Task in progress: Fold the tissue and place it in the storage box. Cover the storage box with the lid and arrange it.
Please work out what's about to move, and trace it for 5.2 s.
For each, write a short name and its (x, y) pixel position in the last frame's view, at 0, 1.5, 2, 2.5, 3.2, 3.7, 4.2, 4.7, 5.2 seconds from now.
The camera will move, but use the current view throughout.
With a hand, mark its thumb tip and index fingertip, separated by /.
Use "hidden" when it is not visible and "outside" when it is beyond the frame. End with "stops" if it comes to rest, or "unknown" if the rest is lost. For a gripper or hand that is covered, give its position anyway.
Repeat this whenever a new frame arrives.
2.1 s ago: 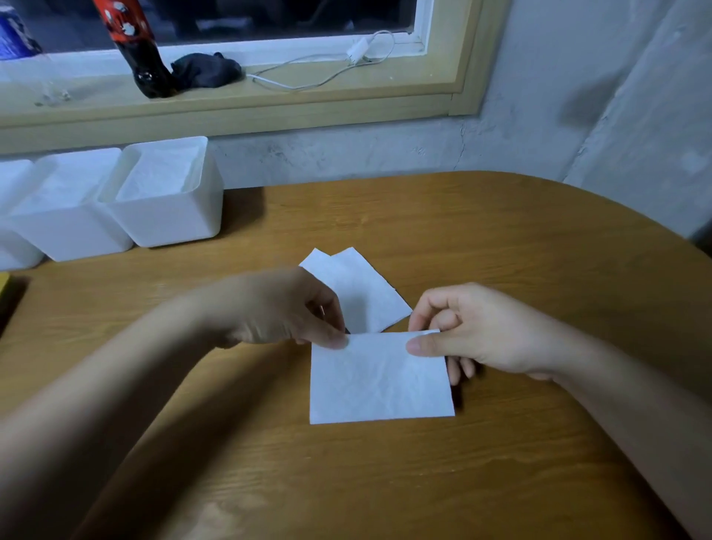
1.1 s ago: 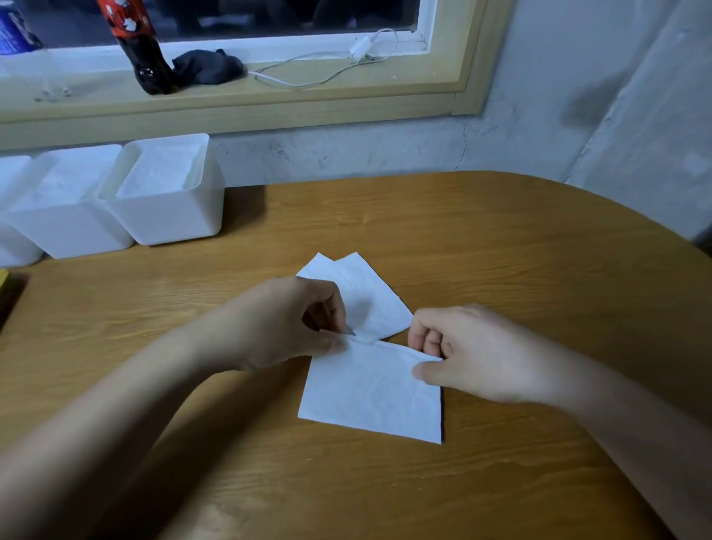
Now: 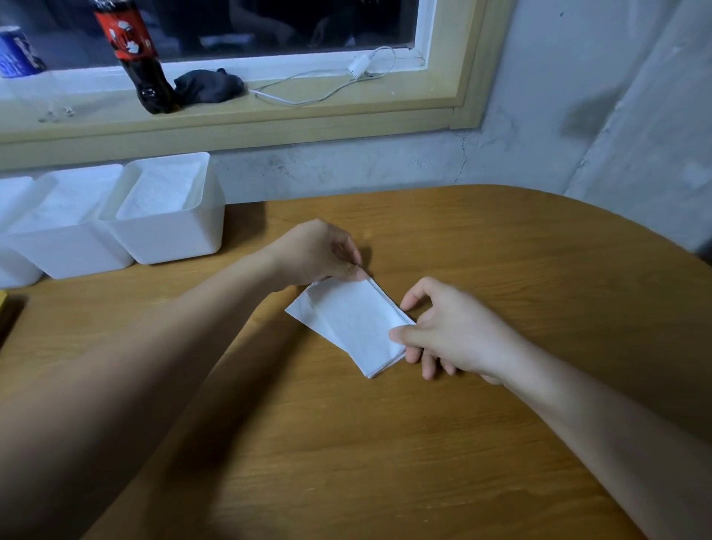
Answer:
folded white tissue: (358, 320) (346, 316) (347, 322) (313, 298) (64, 188) outside outside outside outside
small pile of folded white tissues: (339, 323) (344, 320) (346, 324) (314, 299) (68, 191) outside outside outside hidden
left hand: (366, 277)/(357, 270) (337, 275)/(329, 269) (335, 294)/(336, 275) (280, 267)/(282, 266) outside outside outside outside outside
right hand: (397, 332)/(405, 308) (389, 311)/(401, 296) (371, 320)/(383, 300) (346, 286)/(346, 279) (100, 170)/(98, 165) outside outside outside outside

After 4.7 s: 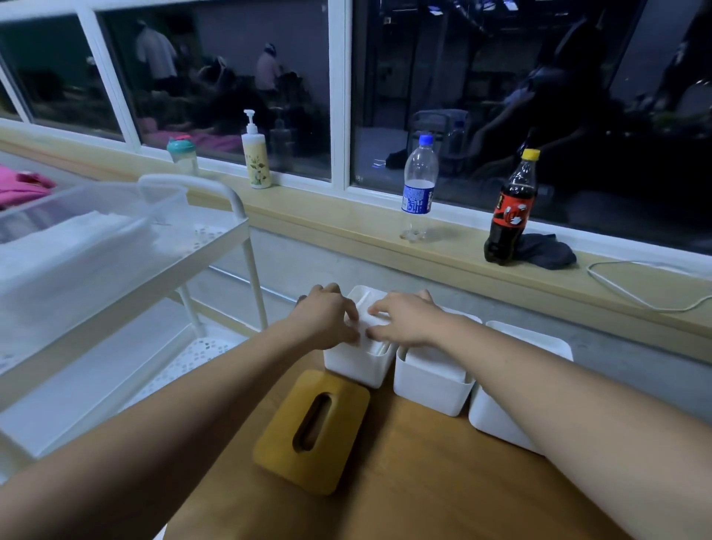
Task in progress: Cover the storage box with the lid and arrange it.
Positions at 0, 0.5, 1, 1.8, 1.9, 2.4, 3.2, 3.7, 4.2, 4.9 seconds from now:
stack of white tissues: hidden hidden hidden outside outside outside (559, 338) (548, 376) (542, 373) (551, 384)
left hand: (360, 333)/(358, 315) (290, 249)/(284, 237) (59, 227)/(46, 221) (63, 250)/(44, 230) (53, 243)/(36, 220) (63, 119)/(51, 91) (521, 321)/(502, 324) (520, 366)/(502, 319) (525, 403)/(514, 356) (418, 245)/(420, 240)
right hand: (367, 327)/(374, 318) (314, 246)/(315, 241) (100, 192)/(115, 188) (81, 247)/(122, 215) (75, 239)/(108, 206) (100, 112)/(126, 122) (568, 328)/(561, 326) (552, 362)/(565, 323) (523, 395)/(522, 350) (463, 250)/(458, 242)

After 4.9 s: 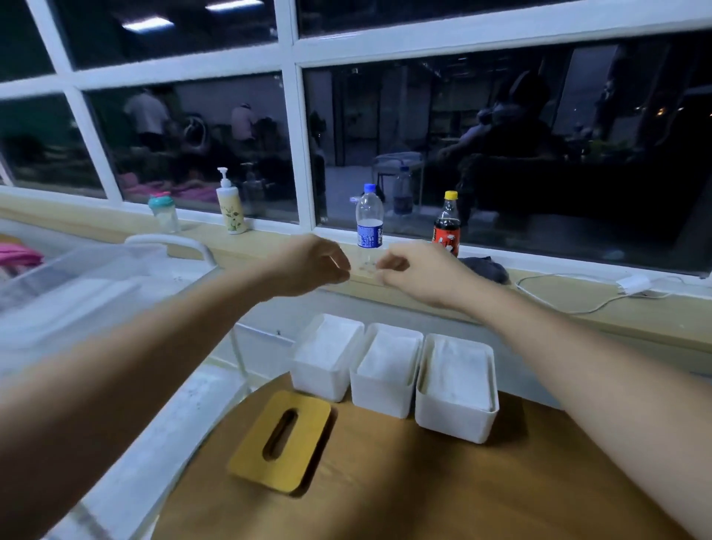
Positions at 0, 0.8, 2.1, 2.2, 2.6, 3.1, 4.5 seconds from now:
stack of white tissues: hidden hidden (288, 241) (331, 260) (387, 335) (387, 348) (373, 358)
left hand: (344, 276)/(347, 272) (73, 298)/(59, 287) (285, 238)/(276, 229) (324, 258)/(316, 252) (381, 329)/(367, 319) (380, 351)/(380, 321) (180, 249)/(185, 245)
right hand: (379, 277)/(377, 271) (92, 263)/(97, 254) (315, 241)/(323, 240) (352, 259)/(356, 257) (398, 330)/(414, 319) (393, 344)/(396, 326) (230, 261)/(233, 264)

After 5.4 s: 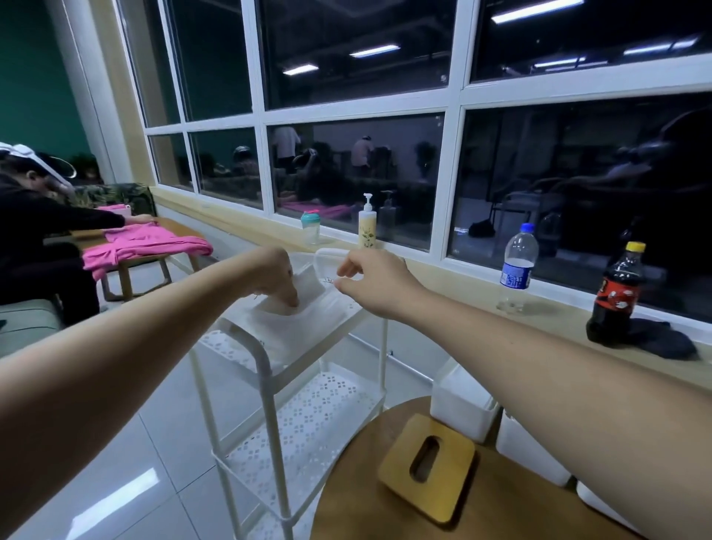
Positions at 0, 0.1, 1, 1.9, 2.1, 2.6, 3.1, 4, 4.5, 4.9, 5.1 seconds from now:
stack of white tissues: (298, 292) (298, 286) (461, 306) (472, 375) (470, 379) (469, 386) (475, 378) stops
slotted wooden lid: (426, 462) (426, 462) (426, 462) (426, 462) (426, 462) (426, 462) (426, 462) (431, 463) (502, 426) (639, 443) (652, 452)
left hand: (298, 306)/(282, 296) (299, 295)/(285, 289) (464, 297)/(444, 298) (470, 387)/(470, 367) (468, 394)/(467, 364) (458, 400)/(458, 383) (458, 365)/(462, 351) (431, 450)/(407, 432) (497, 415)/(472, 398) (605, 429)/(592, 433) (620, 435)/(601, 439)
right hand: (338, 277)/(340, 276) (343, 277)/(344, 276) (476, 311)/(479, 312) (480, 386)/(477, 364) (478, 392)/(478, 374) (470, 396)/(472, 378) (489, 378)/(486, 364) (449, 458)/(479, 441) (540, 423)/(551, 399) (669, 443)/(682, 440) (673, 450)/(689, 450)

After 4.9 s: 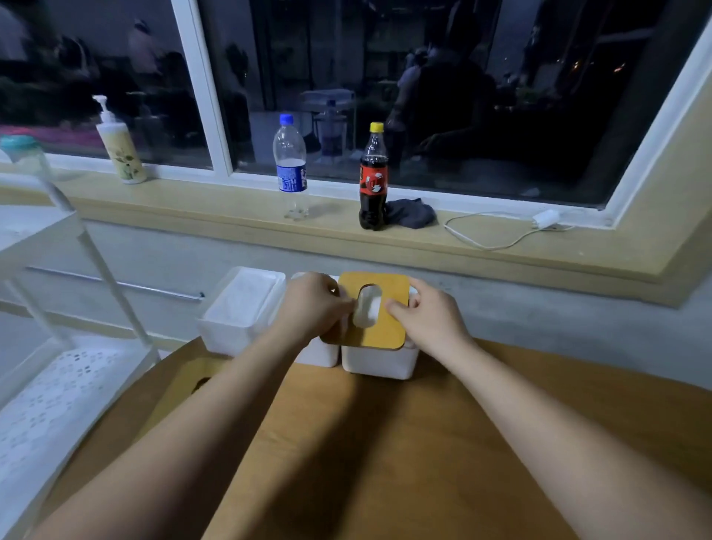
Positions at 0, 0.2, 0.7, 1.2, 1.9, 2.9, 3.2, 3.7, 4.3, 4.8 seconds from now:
slotted wooden lid: (368, 308) (382, 311) (387, 312) (384, 311) (386, 307) (384, 310) (379, 311) (365, 315) stops
slotted wooden lid: (191, 387) (191, 387) (191, 387) (191, 387) (191, 387) (191, 387) (191, 387) (191, 387) (173, 407) (268, 311)
left hand: (348, 306)/(334, 313) (361, 306)/(348, 315) (377, 297)/(356, 323) (360, 297)/(352, 303) (388, 346)/(391, 312) (387, 346)/(378, 328) (325, 315)/(328, 306) (180, 398)/(164, 391) (185, 391)/(156, 404) (267, 313)/(243, 288)
right hand: (391, 299)/(404, 293) (398, 303)/(412, 299) (401, 302)/(420, 287) (398, 302)/(414, 299) (395, 275)/(392, 280) (381, 287)/(396, 280) (376, 276)/(382, 277) (238, 364)/(244, 367) (216, 386)/(240, 365) (309, 276)/(312, 276)

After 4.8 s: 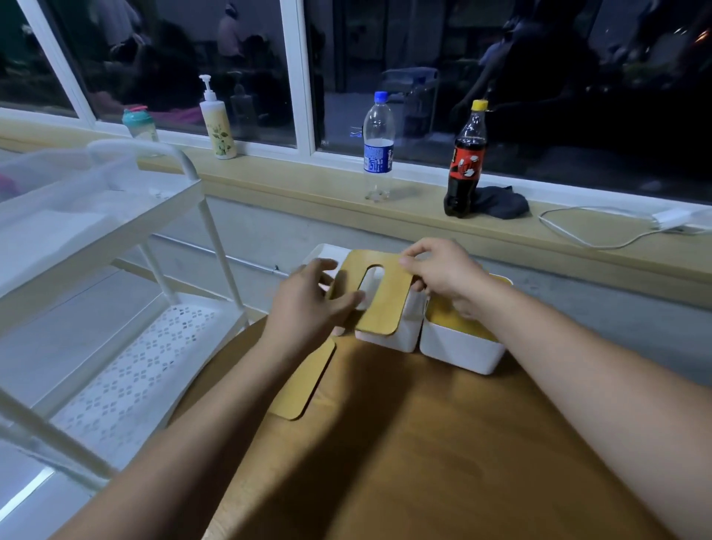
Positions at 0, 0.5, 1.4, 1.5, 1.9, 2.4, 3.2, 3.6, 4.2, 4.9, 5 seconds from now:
slotted wooden lid: (369, 289) (396, 281) (398, 285) (399, 285) (399, 282) (396, 284) (394, 284) stops
slotted wooden lid: (295, 379) (295, 379) (295, 379) (295, 379) (295, 379) (295, 379) (295, 379) (295, 379) (272, 370) (264, 375) (263, 373)
left hand: (363, 292)/(338, 265) (391, 309)/(392, 293) (389, 312)/(393, 296) (388, 314)/(394, 296) (383, 311)/(394, 290) (380, 314)/(393, 263) (376, 310)/(381, 242) (314, 268)/(298, 253) (298, 263)/(293, 268) (266, 364)/(257, 355) (259, 361)/(252, 353)
right hand: (401, 259)/(403, 259) (419, 257)/(420, 259) (420, 260)/(413, 260) (418, 261)/(414, 261) (399, 279)/(414, 263) (395, 282)/(415, 262) (393, 284)/(414, 263) (363, 293)/(372, 261) (266, 405)/(281, 383) (258, 420)/(278, 394) (260, 418)/(279, 394)

